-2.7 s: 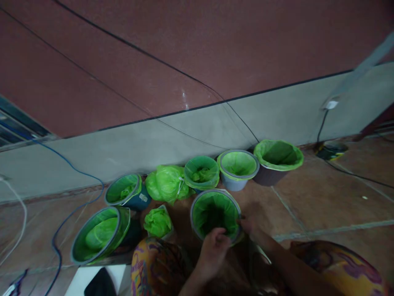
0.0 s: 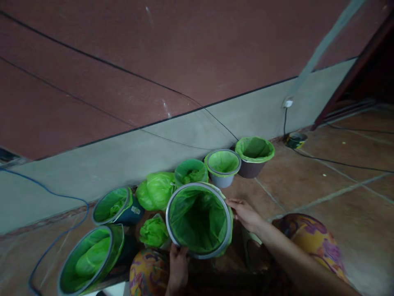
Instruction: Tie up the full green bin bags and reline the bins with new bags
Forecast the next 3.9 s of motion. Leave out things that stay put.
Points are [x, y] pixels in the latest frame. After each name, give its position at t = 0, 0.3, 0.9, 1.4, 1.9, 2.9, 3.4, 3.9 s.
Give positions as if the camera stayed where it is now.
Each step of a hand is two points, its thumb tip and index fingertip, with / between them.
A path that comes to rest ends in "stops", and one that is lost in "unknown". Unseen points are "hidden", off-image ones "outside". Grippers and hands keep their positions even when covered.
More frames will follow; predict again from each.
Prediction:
blue bin with grey rim and green liner: [199, 220] [203, 225] [214, 233] [207, 236] [211, 223] stops
left hand: [187, 245]/[184, 239] [184, 249]/[181, 242] [183, 247]/[179, 233] [182, 239]/[170, 233] [207, 225]/[208, 223] [212, 215]/[210, 215] [211, 214]/[209, 213] [209, 217]/[208, 217]
right hand: [224, 199]/[225, 203] [220, 193]/[220, 194] [211, 214]/[208, 205] [218, 203]/[218, 194] [207, 205]/[209, 201] [213, 212]/[216, 215] [215, 213]/[214, 214] [215, 215]/[213, 218]

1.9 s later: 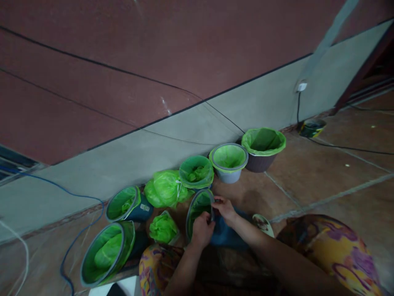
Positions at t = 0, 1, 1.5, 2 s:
left hand: [213, 224]/[213, 222] [218, 213]/[216, 213] [216, 213]/[215, 212] [215, 216]/[214, 216]
right hand: [211, 204]/[213, 200] [219, 211]/[222, 214] [221, 211]/[220, 212] [222, 213]/[219, 216]

